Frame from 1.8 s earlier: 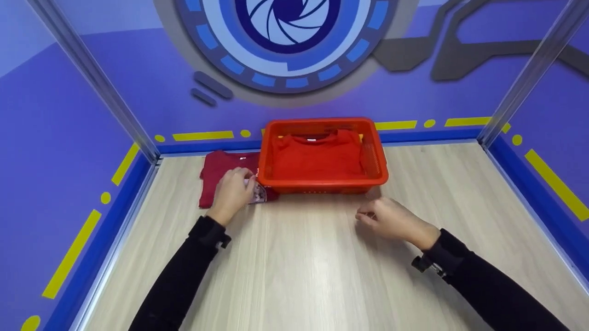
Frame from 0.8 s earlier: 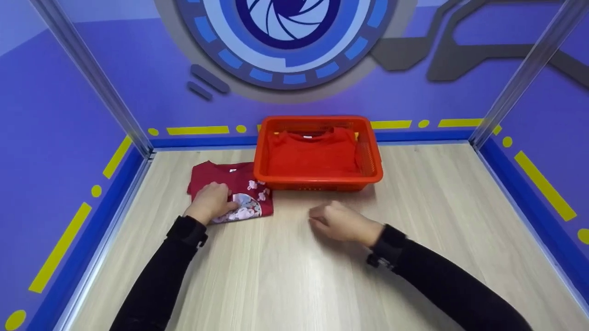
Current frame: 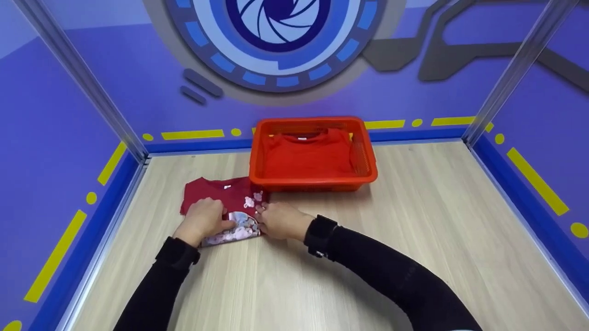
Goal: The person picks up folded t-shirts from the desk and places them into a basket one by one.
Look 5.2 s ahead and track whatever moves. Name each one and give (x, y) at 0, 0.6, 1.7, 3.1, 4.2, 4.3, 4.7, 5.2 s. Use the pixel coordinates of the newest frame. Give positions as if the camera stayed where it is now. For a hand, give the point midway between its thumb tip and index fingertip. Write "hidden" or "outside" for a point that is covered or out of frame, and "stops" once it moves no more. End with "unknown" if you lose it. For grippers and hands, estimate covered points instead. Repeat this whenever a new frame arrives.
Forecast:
dark red folded t-shirt with floral print: (224, 209) (240, 226) (298, 232) (317, 234) (318, 238) (318, 237) (316, 221) (316, 188)
left hand: (232, 227) (244, 242) (294, 241) (278, 212) (288, 216) (288, 216) (285, 200) (284, 177)
right hand: (262, 225) (280, 245) (322, 233) (358, 210) (352, 208) (352, 205) (354, 195) (362, 175)

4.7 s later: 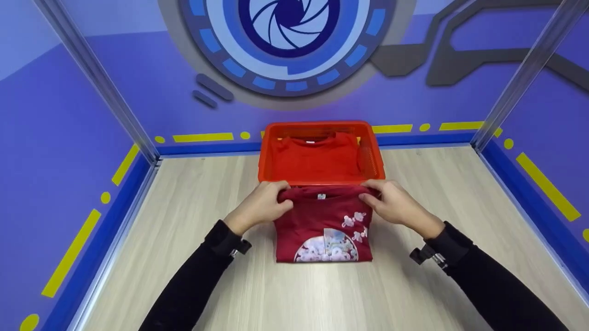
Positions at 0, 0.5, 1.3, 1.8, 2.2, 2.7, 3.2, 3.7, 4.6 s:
dark red folded t-shirt with floral print: (324, 223) (325, 191) (322, 168) (321, 169) (320, 169) (317, 166) (316, 159) stops
left hand: (293, 202) (293, 180) (293, 145) (292, 148) (290, 154) (284, 155) (285, 148) (287, 144) (292, 142)
right hand: (362, 198) (369, 178) (362, 141) (353, 145) (354, 154) (351, 149) (352, 144) (352, 142) (347, 137)

